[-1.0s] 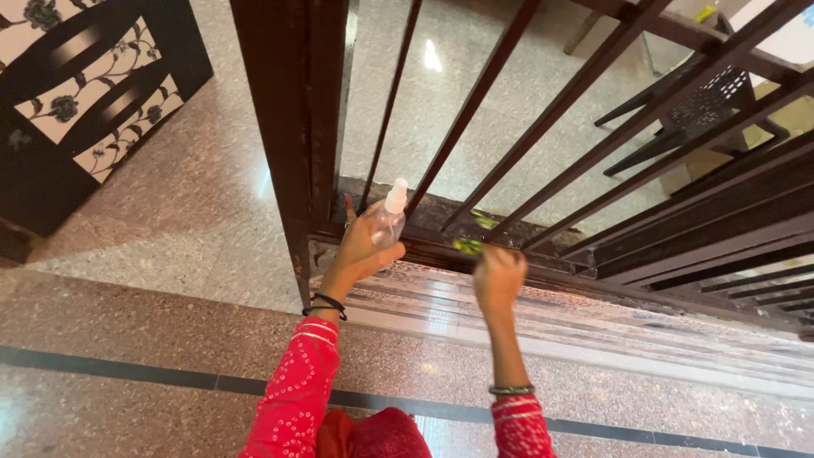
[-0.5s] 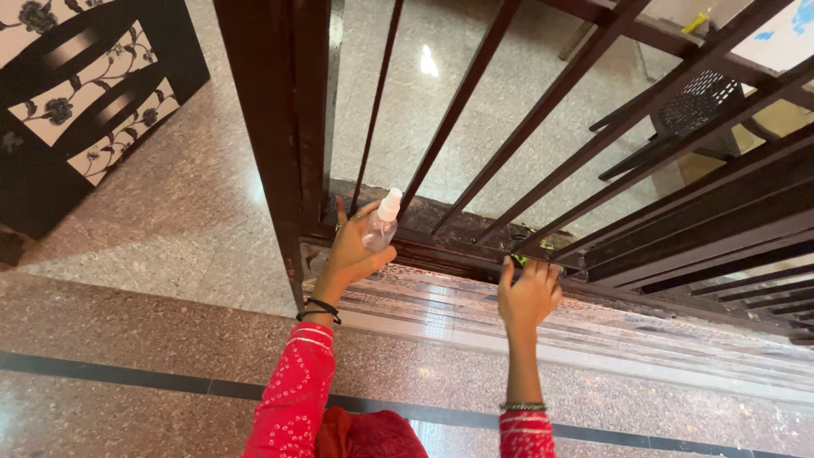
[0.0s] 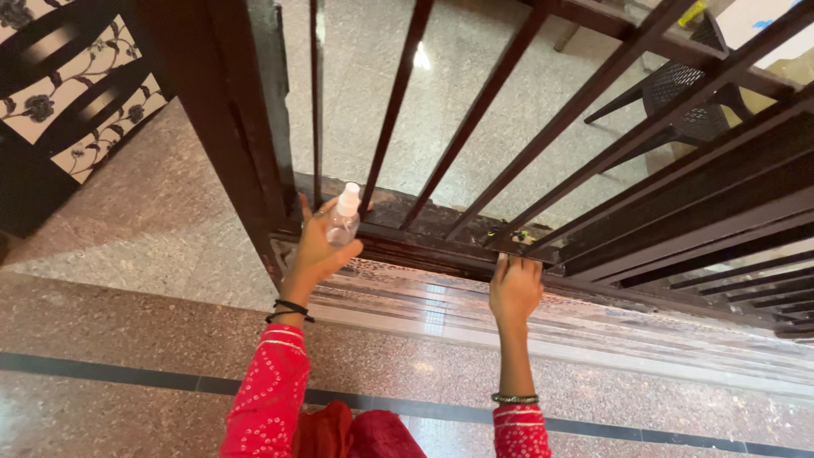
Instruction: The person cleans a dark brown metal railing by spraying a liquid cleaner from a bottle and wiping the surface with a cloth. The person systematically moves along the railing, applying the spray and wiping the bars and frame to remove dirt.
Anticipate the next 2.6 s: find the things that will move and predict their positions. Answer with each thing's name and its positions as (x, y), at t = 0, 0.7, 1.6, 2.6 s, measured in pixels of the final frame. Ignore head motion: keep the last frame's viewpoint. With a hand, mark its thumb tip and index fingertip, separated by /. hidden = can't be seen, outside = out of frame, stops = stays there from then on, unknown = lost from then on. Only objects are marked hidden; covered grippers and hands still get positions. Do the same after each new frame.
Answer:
green and black cloth: (511, 246) (544, 281) (541, 267) (399, 241)
right hand: (501, 258)/(511, 251) (552, 275)/(557, 271) (540, 285)/(549, 262) (395, 269)/(394, 240)

